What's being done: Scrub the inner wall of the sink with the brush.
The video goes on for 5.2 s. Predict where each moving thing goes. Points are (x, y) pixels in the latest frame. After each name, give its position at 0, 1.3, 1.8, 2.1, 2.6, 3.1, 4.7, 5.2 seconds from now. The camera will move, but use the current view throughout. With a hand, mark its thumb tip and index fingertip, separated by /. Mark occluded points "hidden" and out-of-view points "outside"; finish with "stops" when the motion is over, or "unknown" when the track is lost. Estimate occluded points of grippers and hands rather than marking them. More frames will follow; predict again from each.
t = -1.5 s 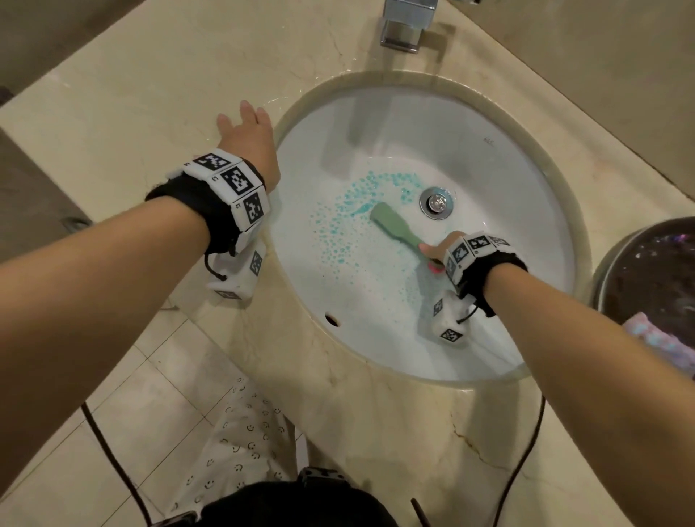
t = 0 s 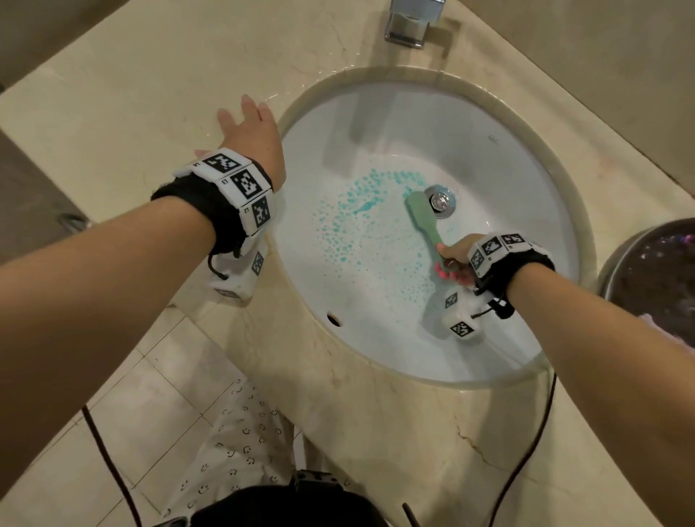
green scrub brush: (429, 228) (358, 217) (392, 199) (411, 189) (384, 190) (361, 182) (426, 207) (391, 229)
right hand: (435, 247)/(444, 264) (369, 235)/(374, 253) unknown

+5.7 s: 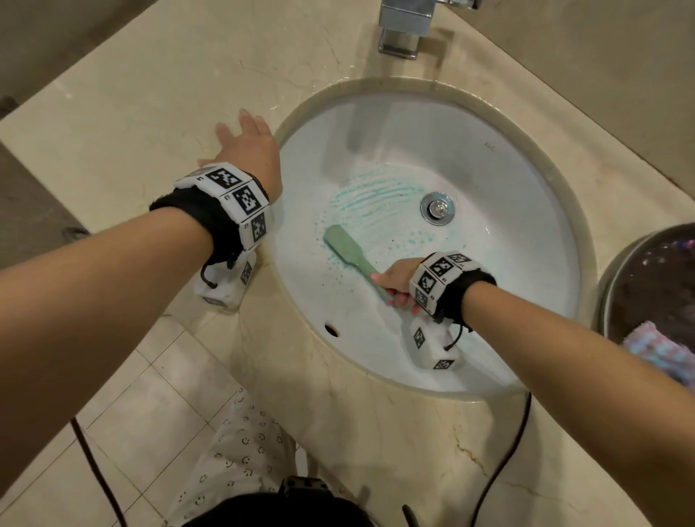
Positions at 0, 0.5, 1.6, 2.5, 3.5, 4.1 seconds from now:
green scrub brush: (358, 259) (348, 252) (407, 270) (426, 289) (473, 204) (508, 164)
left hand: (257, 176)/(249, 117) (257, 175)/(250, 115) (261, 175)/(252, 115) (262, 175)/(252, 116) (324, 154)/(314, 127) (503, 192)/(499, 199)
right hand: (372, 274)/(392, 296) (359, 269)/(377, 288) (422, 286)/(446, 301) (442, 289)/(476, 302) (486, 213)/(485, 237) (490, 222)/(475, 245)

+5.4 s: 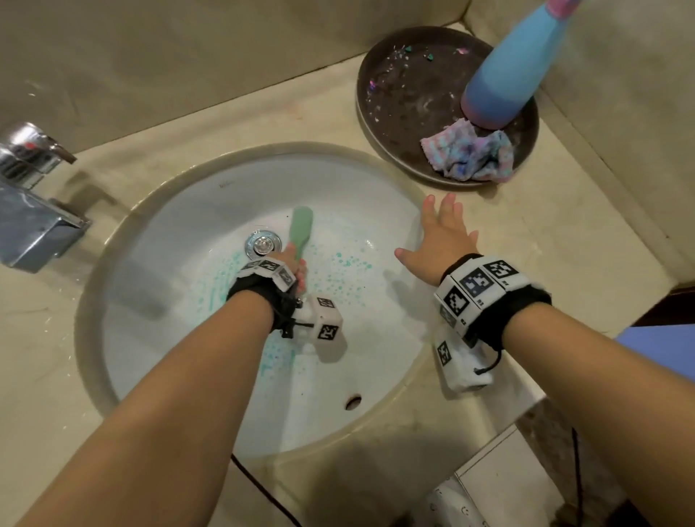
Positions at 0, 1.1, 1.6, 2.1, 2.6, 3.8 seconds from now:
green scrub brush: (296, 242) hidden (313, 261) (342, 276) (366, 278) (325, 300)

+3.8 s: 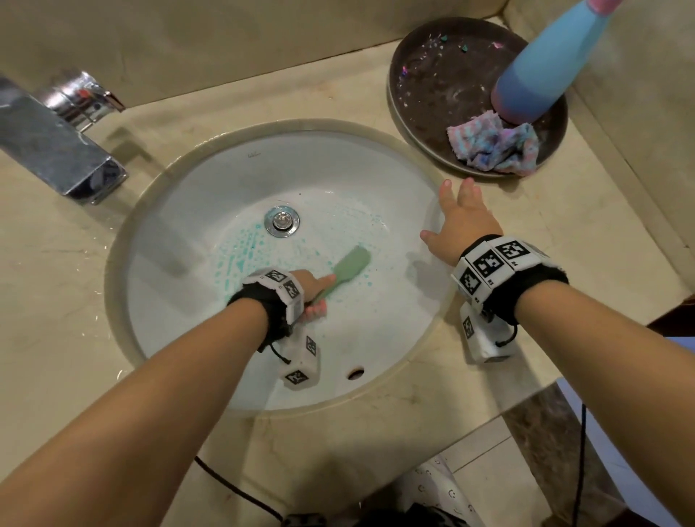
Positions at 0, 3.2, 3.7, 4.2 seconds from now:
green scrub brush: (337, 277) hidden (353, 222) (364, 227)

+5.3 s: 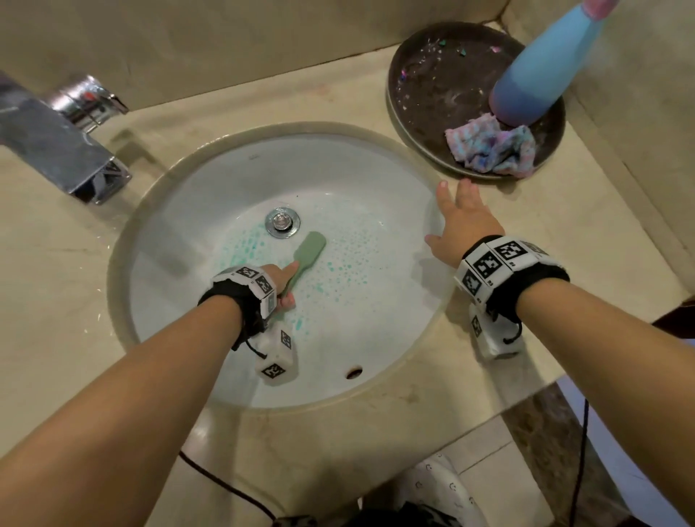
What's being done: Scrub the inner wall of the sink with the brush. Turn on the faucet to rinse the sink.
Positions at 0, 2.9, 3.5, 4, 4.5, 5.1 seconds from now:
green scrub brush: (299, 264) hidden hidden (258, 237) (56, 289) outside
right hand: (429, 234)/(445, 179) (428, 232)/(445, 178) (431, 231)/(443, 177) (390, 210)/(413, 190) (194, 140)/(207, 116) (106, 107)/(101, 90)

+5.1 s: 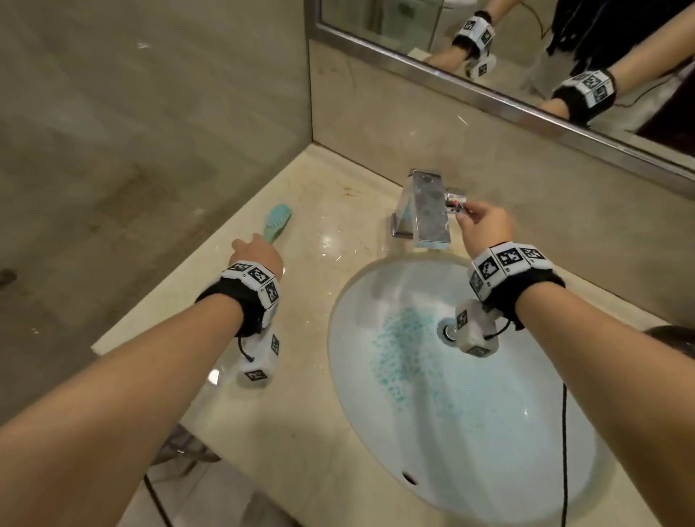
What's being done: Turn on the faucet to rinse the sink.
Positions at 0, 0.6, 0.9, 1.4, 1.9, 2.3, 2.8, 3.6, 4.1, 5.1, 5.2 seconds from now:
green scrub brush: (271, 230) (294, 231) stops
left hand: (263, 251)/(256, 246) (316, 262)/(314, 252) (340, 290)/(332, 261) (338, 300)/(332, 265) (340, 301)/(326, 275) (339, 298)/(324, 278) (341, 299)/(330, 269) (341, 299)/(328, 274) stops
right hand: (458, 213)/(461, 203) (464, 210)/(460, 201) (465, 211)/(460, 201) (464, 212)/(461, 202) (453, 248)/(435, 268) (438, 251)/(418, 268) (427, 248)/(400, 268) (421, 260)/(396, 272) (426, 278)/(404, 293) (412, 272)/(389, 268) (390, 285)/(369, 290)

